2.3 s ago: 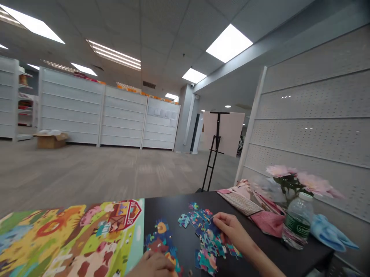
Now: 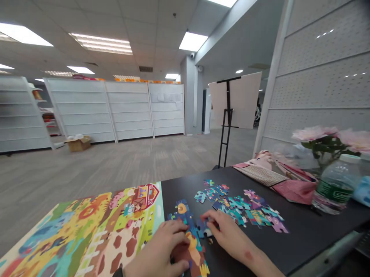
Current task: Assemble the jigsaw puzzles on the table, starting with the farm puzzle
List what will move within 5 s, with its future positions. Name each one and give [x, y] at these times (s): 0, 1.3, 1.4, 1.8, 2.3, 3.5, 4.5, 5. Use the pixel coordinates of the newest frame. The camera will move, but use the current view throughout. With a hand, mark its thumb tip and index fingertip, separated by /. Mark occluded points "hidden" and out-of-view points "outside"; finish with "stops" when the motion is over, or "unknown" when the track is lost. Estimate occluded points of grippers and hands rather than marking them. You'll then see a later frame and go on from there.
dark blue puzzle piece with green marks: [203, 229] [223, 232] stops
blue and orange puzzle piece: hidden hidden hidden hidden [220, 195] [199, 213] stops
left hand: [182, 271]/[192, 248] [185, 254]/[191, 246] [186, 262]/[191, 246] [185, 249]/[191, 245] [189, 248]/[191, 240] [188, 245]/[190, 241] [192, 229]/[197, 226] [194, 229]/[199, 228]
right hand: [209, 221]/[202, 220] [261, 257]/[250, 233] [265, 259]/[254, 239] [260, 232]/[256, 228] [227, 200]/[219, 194] [199, 212]/[198, 210] [247, 238]/[240, 225] [239, 237]/[233, 232]

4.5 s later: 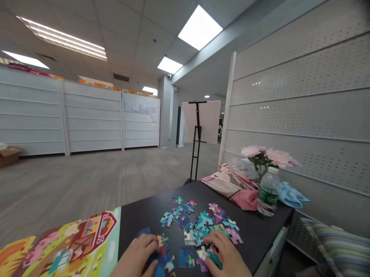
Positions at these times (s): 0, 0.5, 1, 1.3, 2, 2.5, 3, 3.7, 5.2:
dark blue puzzle piece with green marks: [186, 258] [186, 258] outside outside outside outside outside stops
left hand: [153, 264]/[160, 257] [154, 264]/[161, 260] [150, 258]/[155, 263] [151, 260]/[155, 269] outside/[182, 275] outside [156, 270]/[164, 266] outside/[151, 273] outside/[150, 265]
right hand: [209, 258]/[203, 244] [202, 259]/[196, 254] outside/[190, 271] outside/[186, 262] outside/[183, 265] outside/[188, 268] [201, 244]/[195, 237] [204, 243]/[195, 224] unknown

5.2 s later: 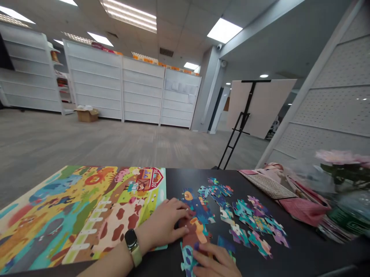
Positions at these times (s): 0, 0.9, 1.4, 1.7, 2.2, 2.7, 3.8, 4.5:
purple and red puzzle piece: hidden hidden hidden hidden [253, 202] [174, 205] [178, 200] [177, 200]
left hand: [189, 233]/[195, 221] [188, 250]/[196, 222] [194, 242]/[195, 225] [194, 241]/[197, 223] [171, 197]/[176, 195] [174, 212]/[177, 197] [175, 208]/[180, 204] [173, 215]/[181, 194]

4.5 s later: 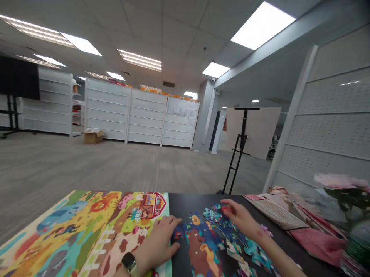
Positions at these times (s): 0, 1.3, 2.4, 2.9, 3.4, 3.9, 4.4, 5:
purple and red puzzle piece: [179, 230] [175, 238] [178, 236] [179, 237] [180, 243] hidden hidden hidden
red and blue puzzle piece: [225, 209] [175, 247] [175, 247] [176, 247] hidden hidden hidden hidden
teal and pink puzzle piece: outside outside outside outside outside [232, 235] [227, 240] [231, 239]
right hand: [223, 213]/[218, 206] [192, 231]/[183, 228] outside unknown

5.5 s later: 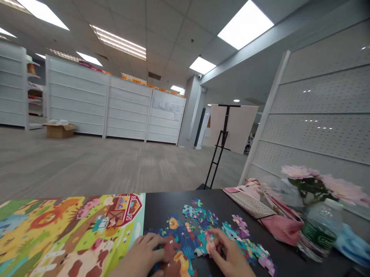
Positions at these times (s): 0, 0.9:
left hand: outside/[168, 265] [185, 252]/[198, 247]
right hand: [208, 243]/[205, 234] [204, 247]/[198, 240]

